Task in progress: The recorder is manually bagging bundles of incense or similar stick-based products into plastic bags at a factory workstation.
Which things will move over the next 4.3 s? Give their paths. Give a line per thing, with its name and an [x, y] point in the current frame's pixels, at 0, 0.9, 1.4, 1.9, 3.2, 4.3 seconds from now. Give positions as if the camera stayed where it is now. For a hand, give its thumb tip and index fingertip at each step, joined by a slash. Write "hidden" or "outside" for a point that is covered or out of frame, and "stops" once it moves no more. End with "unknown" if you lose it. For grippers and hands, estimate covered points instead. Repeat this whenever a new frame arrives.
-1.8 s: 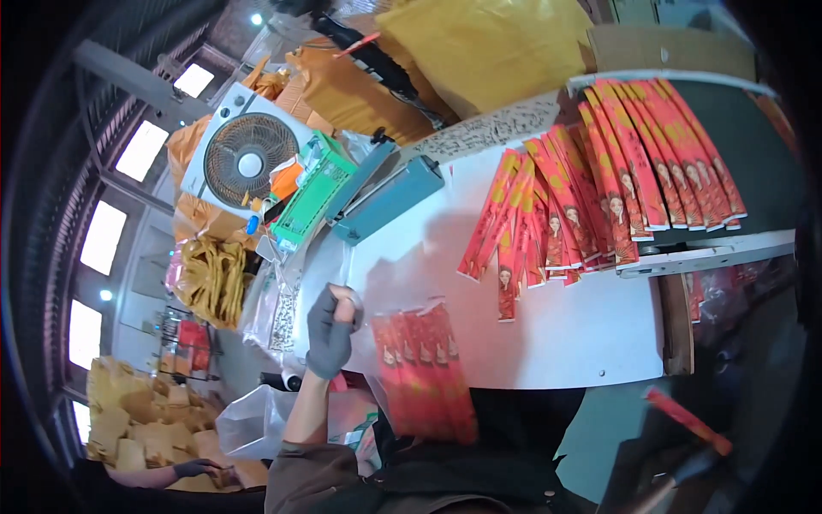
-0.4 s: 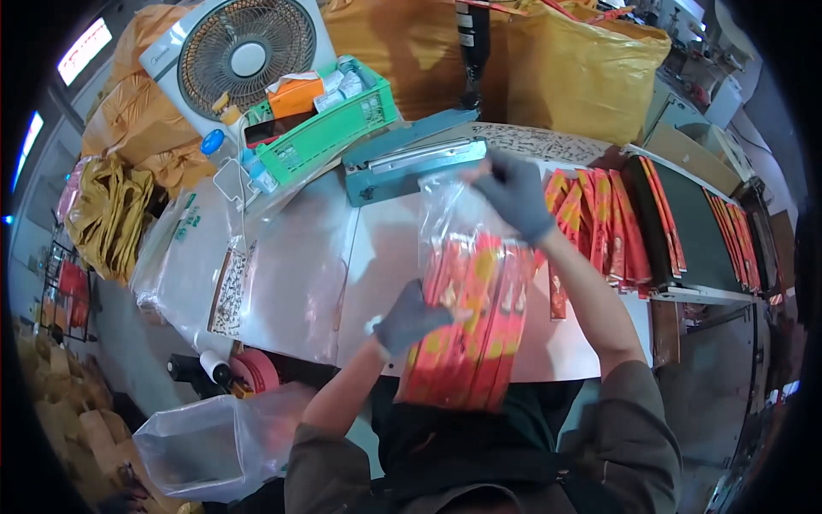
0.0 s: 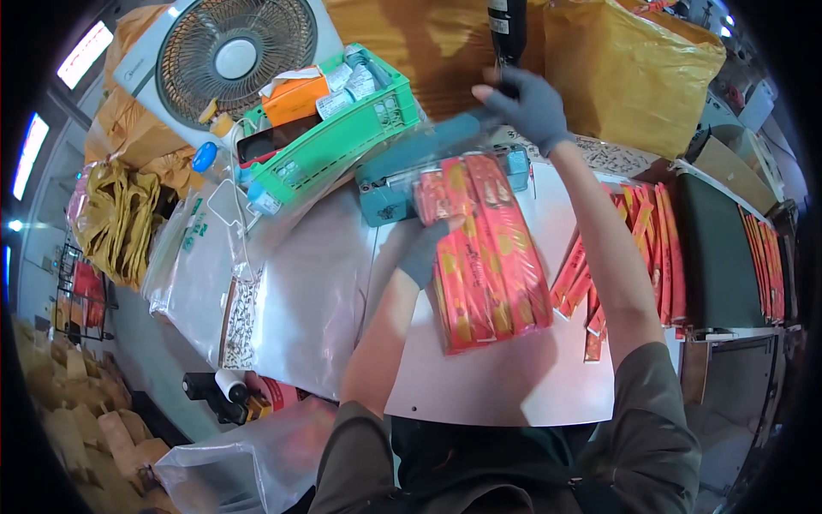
clear bag of red packets: [483, 251] [490, 314] [457, 318] stops
bundle of red stick packets: [623, 257] [620, 270] [597, 306] [547, 378] [501, 439] [499, 443]
teal heat sealer: [430, 164] [446, 174] stops
left hand: [462, 224]/[461, 209] [469, 224]/[459, 187] [589, 255]/[582, 256] [545, 441]/[556, 395] [289, 326]/[282, 318] [284, 328]/[279, 324]
right hand: [478, 103]/[495, 91] [605, 202]/[641, 179] [603, 273]/[630, 251] [555, 440]/[596, 365] [485, 379]/[480, 378] [495, 377]/[488, 375]

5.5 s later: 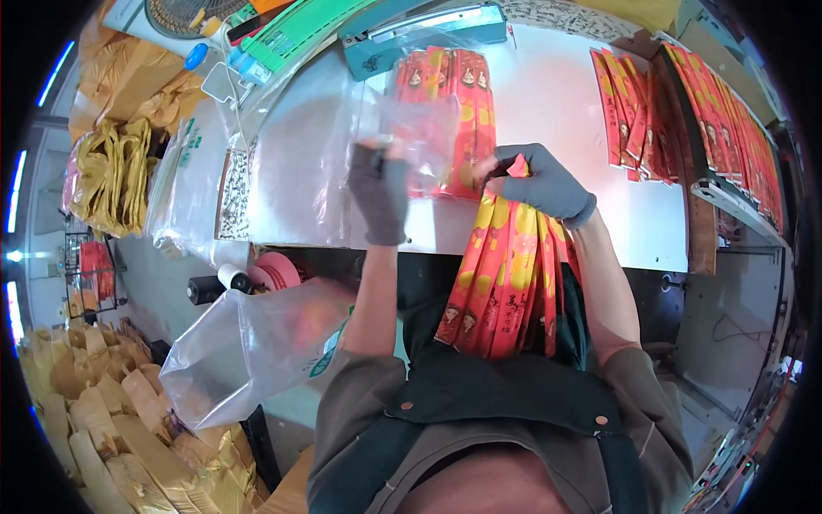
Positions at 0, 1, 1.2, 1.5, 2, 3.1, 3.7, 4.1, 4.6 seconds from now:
clear bag of red packets: [446, 118] [446, 118] [446, 118] [446, 118] [446, 118] [446, 118] [446, 118] [446, 118] [433, 182]
bundle of red stick packets: [507, 270] [502, 264] [512, 260] [542, 197] [554, 242] [507, 114] [462, 88] [467, 90] [450, 132]
small clear plastic bag: [408, 141] [474, 140] [501, 204] [528, 141] [548, 225] [481, 77] [463, 91] [470, 89] [448, 123]
left hand: [399, 151]/[398, 151] [491, 239]/[468, 238] [487, 305]/[466, 306] [524, 263]/[492, 269] [498, 221]/[486, 225] [520, 152]/[486, 57] [422, 54]/[429, 52] [428, 50]/[435, 48] [412, 108]/[415, 109]
right hand: [489, 188]/[480, 180] [525, 202]/[528, 164] [534, 303]/[531, 248] [577, 240]/[580, 193] [625, 260]/[626, 218] [494, 9]/outside outside outside [486, 109]/[472, 93]

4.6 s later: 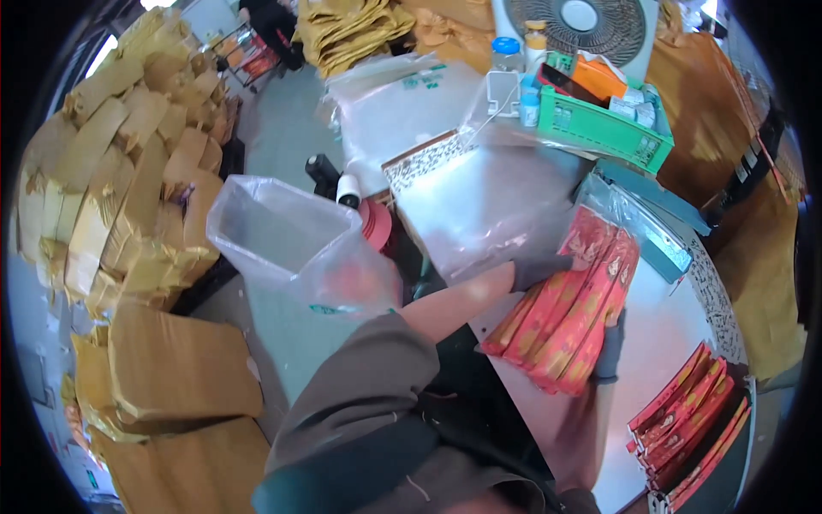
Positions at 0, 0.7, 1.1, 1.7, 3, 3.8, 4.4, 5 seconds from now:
clear bag of red packets: [539, 321] [210, 206] [269, 256] hidden hidden hidden hidden hidden
bundle of red stick packets: [578, 302] [260, 168] [320, 263] hidden hidden hidden hidden hidden
small clear plastic bag: [582, 293] [259, 163] [316, 262] hidden hidden hidden hidden hidden
bundle of red stick packets: [681, 414] [681, 414] [681, 414] [681, 414] [540, 422] [614, 386] [515, 422] [528, 415]
large clear plastic sack: [306, 251] [319, 267] [299, 246] [314, 249] stops
left hand: [581, 267]/[578, 265] [229, 226]/[233, 209] [217, 234]/[218, 212] [230, 169]/[216, 148] [556, 415]/[572, 393] [603, 421]/[647, 321] [564, 397]/[585, 362] [444, 204]/[439, 192]
right hand: [610, 315]/[614, 294] [271, 177]/[281, 144] [329, 270]/[328, 256] [405, 198]/[406, 176] [551, 442]/[576, 420] [624, 415]/[709, 382] [574, 374]/[573, 352] [552, 356]/[546, 349]

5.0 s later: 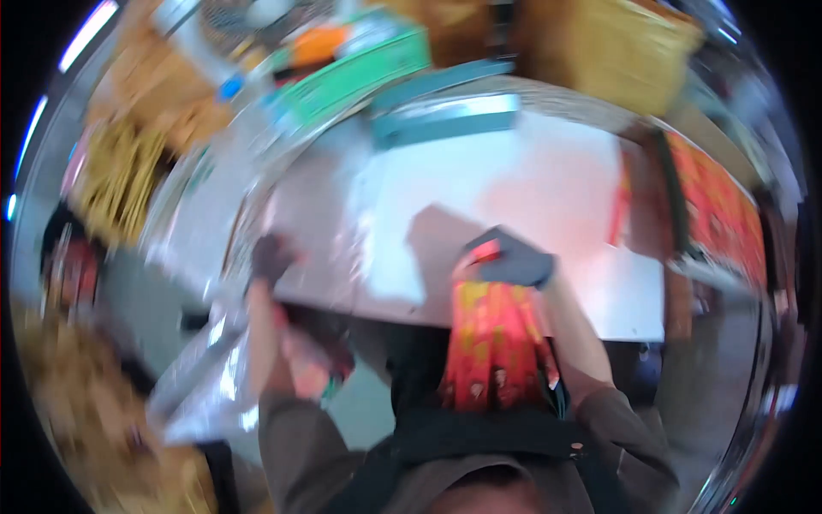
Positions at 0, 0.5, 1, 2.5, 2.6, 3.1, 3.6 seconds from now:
bundle of red stick packets: [497, 334] [517, 351] [517, 371] [506, 359] [506, 357] [511, 353] [521, 353]
small clear plastic bag: [315, 225] hidden hidden [328, 231] [331, 229] [436, 225] [445, 242]
left hand: [291, 253]/[280, 248] [374, 221]/[370, 202] [292, 267]/[287, 259] [335, 263]/[330, 259] [344, 255]/[341, 252] [459, 258]/[452, 259] [468, 276]/[463, 273]
right hand: [467, 277]/[458, 276] [470, 264]/[477, 263] [477, 276]/[480, 274] [511, 276]/[507, 276] [510, 275]/[504, 277] [489, 276]/[481, 267] [490, 279]/[483, 276]

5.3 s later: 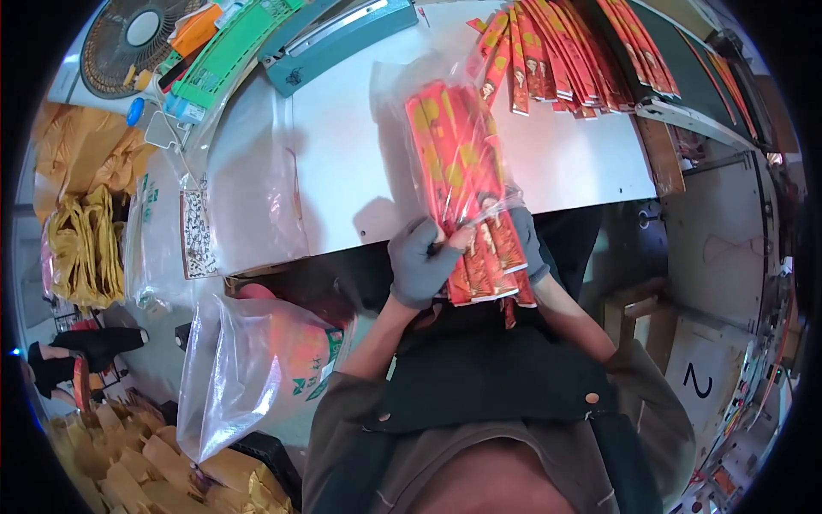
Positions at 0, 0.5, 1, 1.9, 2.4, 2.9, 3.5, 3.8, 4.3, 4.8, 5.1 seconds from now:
bundle of red stick packets: [469, 193] [451, 154] [367, 128] [380, 82] [377, 118] [356, 117] stops
small clear plastic bag: [447, 148] [451, 149] [363, 102] [378, 78] [376, 113] [355, 110] stops
bundle of red stick packets: [546, 58] [546, 58] [546, 58] [546, 58] [546, 58] [536, 57] [509, 90] [532, 60] [462, 239] [399, 243] [404, 245]
teal heat sealer: [340, 41] [340, 41] [340, 41] [321, 41] [332, 36] stops
left hand: [462, 248]/[431, 263] [341, 153]/[341, 150] [342, 75]/[312, 25] [325, 62]/[331, 54] [323, 96]/[314, 84] [478, 27]/[476, 41] [510, 188]/[506, 158] [486, 139]/[485, 103] [492, 195]/[481, 143] [235, 230]/[231, 226] [236, 229]/[235, 225]
right hand: [489, 244]/[493, 214] [557, 162]/[535, 120] [422, 84]/[408, 30] outside [417, 7]/outside [511, 40]/[545, 35] [513, 210]/[546, 111] [540, 144]/[573, 11] [471, 157]/[449, 147] [389, 173]/[389, 176] [396, 168]/[397, 172]

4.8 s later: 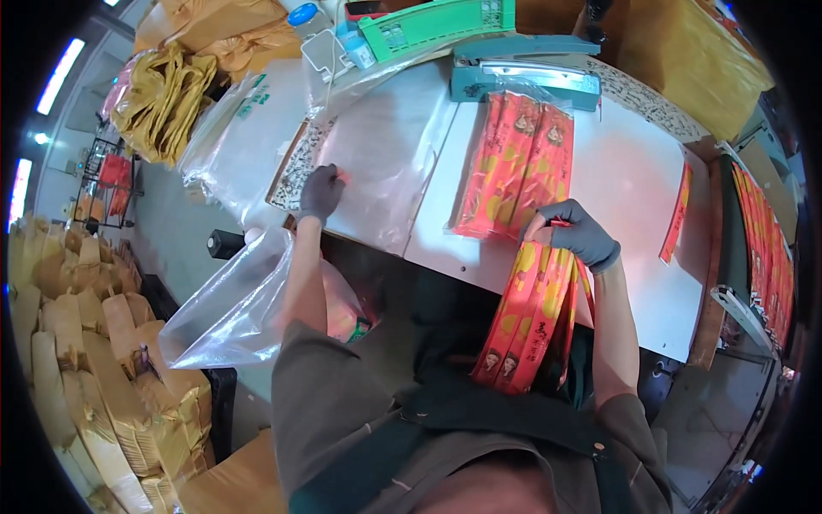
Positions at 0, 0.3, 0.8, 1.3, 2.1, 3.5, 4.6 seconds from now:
bundle of red stick packets: [533, 308] [535, 311] [539, 321] [545, 315] [565, 326] [560, 313] [624, 206]
small clear plastic bag: [379, 161] [379, 161] [378, 160] [468, 158] [533, 190] [578, 269] [594, 182]
left hand: [338, 181]/[336, 174] [341, 181]/[342, 177] [341, 180]/[335, 181] [460, 202]/[458, 201] [521, 238]/[521, 238] [508, 353]/[492, 342] [597, 200]/[599, 162]
right hand: [532, 237]/[528, 238] [539, 237]/[534, 238] [548, 238]/[542, 241] [533, 236]/[531, 232] [544, 244]/[535, 236] [561, 356]/[572, 322] [608, 80]/[620, 72]

